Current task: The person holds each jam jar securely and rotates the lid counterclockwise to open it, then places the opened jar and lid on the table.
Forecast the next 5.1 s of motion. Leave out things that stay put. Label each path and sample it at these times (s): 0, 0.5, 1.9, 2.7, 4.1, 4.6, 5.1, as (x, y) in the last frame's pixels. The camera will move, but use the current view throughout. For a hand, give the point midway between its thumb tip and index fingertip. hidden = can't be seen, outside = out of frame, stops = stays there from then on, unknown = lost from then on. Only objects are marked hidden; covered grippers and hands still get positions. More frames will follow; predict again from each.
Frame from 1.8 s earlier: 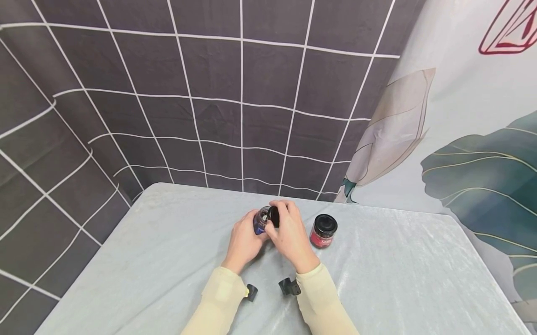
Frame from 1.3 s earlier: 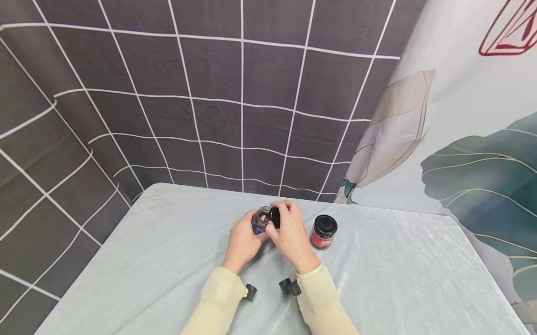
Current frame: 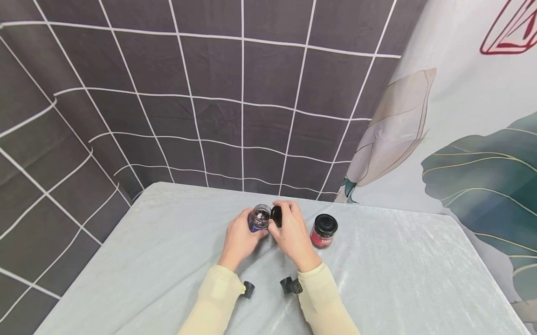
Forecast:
black jar lid with white lining: (278, 216) (278, 216) (279, 216) (278, 219) (274, 224) stops
right hand: (276, 212) (276, 212) (278, 213) (278, 216) (276, 221) stops

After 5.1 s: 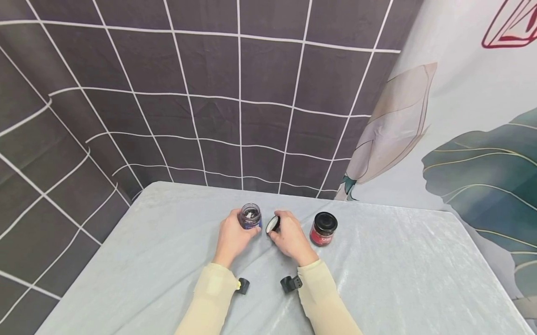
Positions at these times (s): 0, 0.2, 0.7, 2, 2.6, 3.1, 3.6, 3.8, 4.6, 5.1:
left hand: (253, 220) (253, 220) (253, 220) (254, 221) (253, 221) (253, 221) (253, 222) (253, 221) (250, 212) (248, 208)

